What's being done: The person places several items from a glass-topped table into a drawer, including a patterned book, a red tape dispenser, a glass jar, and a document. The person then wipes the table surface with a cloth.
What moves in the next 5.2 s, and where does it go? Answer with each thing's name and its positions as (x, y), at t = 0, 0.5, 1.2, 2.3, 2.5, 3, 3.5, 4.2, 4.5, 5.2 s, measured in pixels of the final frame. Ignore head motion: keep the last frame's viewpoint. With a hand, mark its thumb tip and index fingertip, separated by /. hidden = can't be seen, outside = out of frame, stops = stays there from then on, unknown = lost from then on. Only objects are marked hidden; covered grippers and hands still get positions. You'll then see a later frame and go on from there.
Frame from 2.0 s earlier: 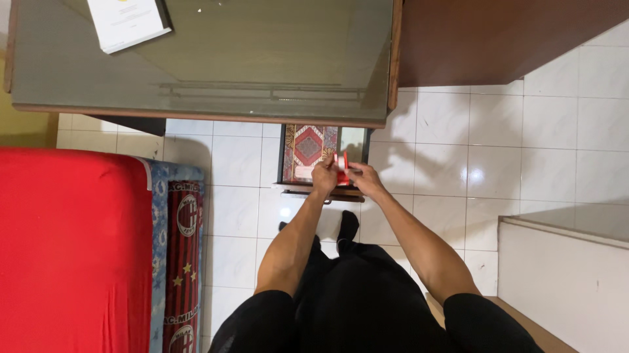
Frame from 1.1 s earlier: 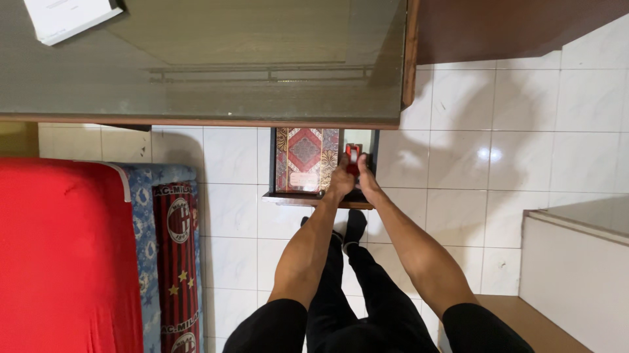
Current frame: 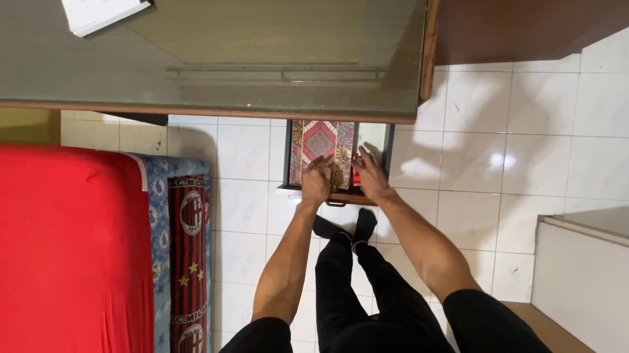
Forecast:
red tape dispenser: (357, 176) (364, 176) (361, 173) (362, 177) (361, 177) (370, 179) stops
left hand: (325, 170)/(332, 159) (325, 185)/(329, 169) (352, 181)/(355, 160) (353, 171)/(347, 158) (353, 175)/(350, 156) (344, 181)/(349, 171) (314, 191)/(321, 169) (274, 217)/(278, 207) (208, 222)/(211, 214) (157, 170)/(161, 166)
right hand: (371, 179)/(351, 161) (381, 171)/(365, 160) (372, 174)/(371, 165) (373, 177)/(372, 171) (374, 184)/(370, 176) (390, 189)/(383, 180) (402, 183)/(394, 177) (330, 193)/(327, 187) (270, 186)/(270, 182) (200, 125)/(206, 128)

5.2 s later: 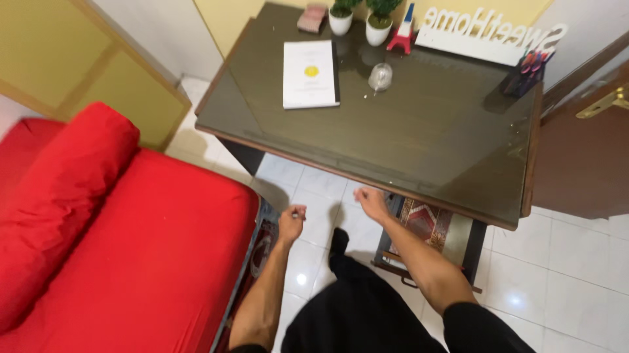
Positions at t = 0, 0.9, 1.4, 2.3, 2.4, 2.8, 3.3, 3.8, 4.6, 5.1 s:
clear glass jar: (380, 76) (380, 76) (380, 76) (387, 78) (385, 79) (380, 87) (369, 110) (353, 171) (335, 240) (359, 289)
left hand: (303, 212)/(304, 209) (324, 136)/(326, 134) (340, 108)/(342, 107) (386, 63)/(380, 78) (386, 64)/(378, 76) (383, 70)/(379, 77) (365, 119)/(365, 101) (354, 182)/(350, 153) (333, 255)/(331, 227) (356, 300)/(347, 279)
right hand: (355, 190)/(355, 194) (369, 140)/(371, 146) (383, 110)/(385, 113) (387, 84)/(397, 80) (387, 83)/(396, 79) (391, 82)/(391, 85) (388, 99)/(371, 111) (369, 170)/(360, 178) (352, 238)/(342, 224) (369, 295)/(365, 282)

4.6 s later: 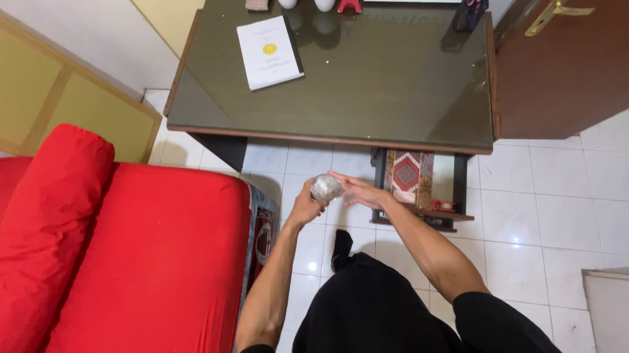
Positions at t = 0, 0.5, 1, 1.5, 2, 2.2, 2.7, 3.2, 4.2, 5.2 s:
clear glass jar: (325, 188) (358, 228) (402, 232) (432, 229) (442, 210) (447, 195) (439, 187) stops
left hand: (326, 201)/(319, 177) (357, 238)/(346, 224) (401, 238)/(394, 225) (433, 230)/(423, 225) (447, 209)/(437, 198) (459, 203)/(446, 183) (444, 197)/(442, 171) (426, 188)/(442, 170) (434, 201)/(436, 178) (394, 264)/(391, 256)
right hand: (340, 182)/(329, 174) (369, 232)/(364, 224) (417, 244)/(413, 223) (448, 239)/(446, 221) (454, 217)/(455, 204) (456, 203)/(460, 182) (452, 194)/(453, 183) (445, 191)/(447, 174) (457, 201)/(458, 181) (455, 229)/(449, 223)

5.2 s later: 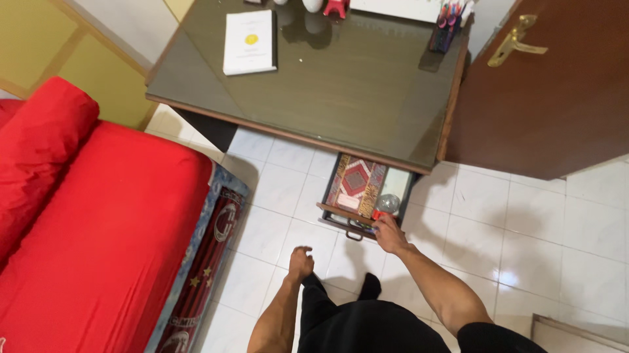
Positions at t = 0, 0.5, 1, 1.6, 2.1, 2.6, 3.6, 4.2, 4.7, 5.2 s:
white bound document with yellow emblem: (251, 41) (251, 41) (251, 41) (251, 41) (251, 41) (251, 41) (250, 36) (254, 41) (264, 69) (264, 79)
left hand: (312, 253)/(312, 246) (252, 218)/(253, 213) (223, 183)/(225, 180) (215, 141)/(216, 139) (232, 110)/(233, 109) (233, 81)/(234, 81) (239, 68)/(234, 66) (248, 77)/(242, 75) (265, 78)/(273, 63) (269, 83)/(280, 64)
right hand: (374, 231)/(371, 225) (309, 200)/(308, 199) (267, 159)/(266, 157) (271, 110)/(272, 109) (282, 90)/(282, 91) (282, 76)/(287, 74) (274, 67)/(286, 68) (287, 74)/(295, 69) (302, 92)/(308, 86) (307, 97)/(309, 88)

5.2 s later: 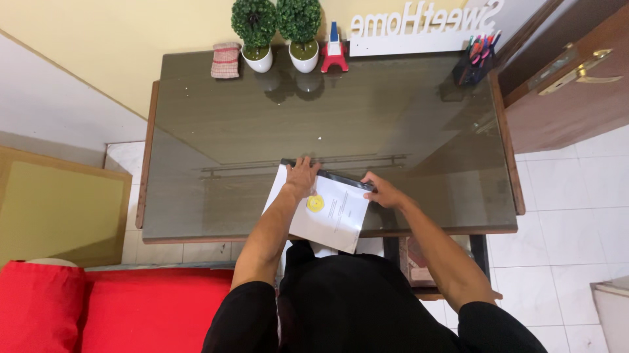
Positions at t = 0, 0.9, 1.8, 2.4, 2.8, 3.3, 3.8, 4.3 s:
white bound document with yellow emblem: (318, 205) (329, 187) (343, 178) (341, 181) stops
left hand: (316, 196)/(319, 166) (310, 182)/(293, 177) (320, 200)/(305, 182) (313, 224)/(307, 205) (313, 278)/(311, 264) (323, 326)/(320, 315) (364, 331)/(358, 318) (412, 329)/(395, 315)
right hand: (365, 196)/(363, 184) (369, 187)/(372, 174) (365, 184)/(377, 160) (369, 209)/(380, 190) (374, 252)/(382, 226) (417, 327)/(418, 316) outside/(465, 352) outside/(505, 351)

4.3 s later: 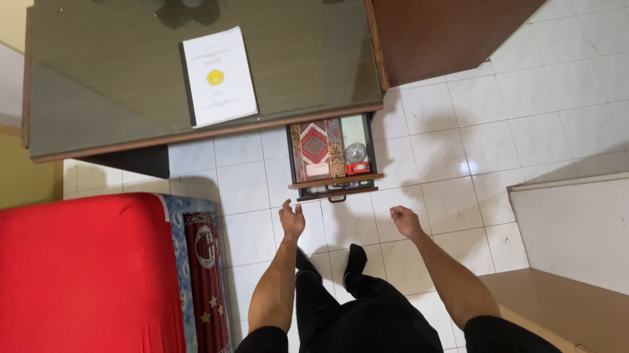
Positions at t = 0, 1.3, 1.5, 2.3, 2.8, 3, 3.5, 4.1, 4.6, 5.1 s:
dark drawer with keyhole and wooden front: (331, 151) (336, 142) (335, 143) (336, 136) (335, 134) (335, 131) (335, 113) (335, 102) (328, 96) (332, 95)
left hand: (300, 203)/(288, 197) (296, 165)/(296, 172) (295, 166)/(296, 173) (294, 156)/(295, 164) (292, 154)/(294, 162) (291, 149)/(293, 156) (280, 134)/(278, 120) (284, 118)/(276, 101) (268, 103)/(274, 98) (288, 97)/(288, 98)
right hand: (388, 209)/(387, 210) (393, 156)/(383, 161) (392, 155)/(383, 161) (392, 143)/(384, 151) (391, 144)/(385, 150) (391, 140)/(385, 142) (393, 114)/(397, 103) (385, 104)/(393, 86) (387, 88)/(394, 82) (374, 90)/(391, 84)

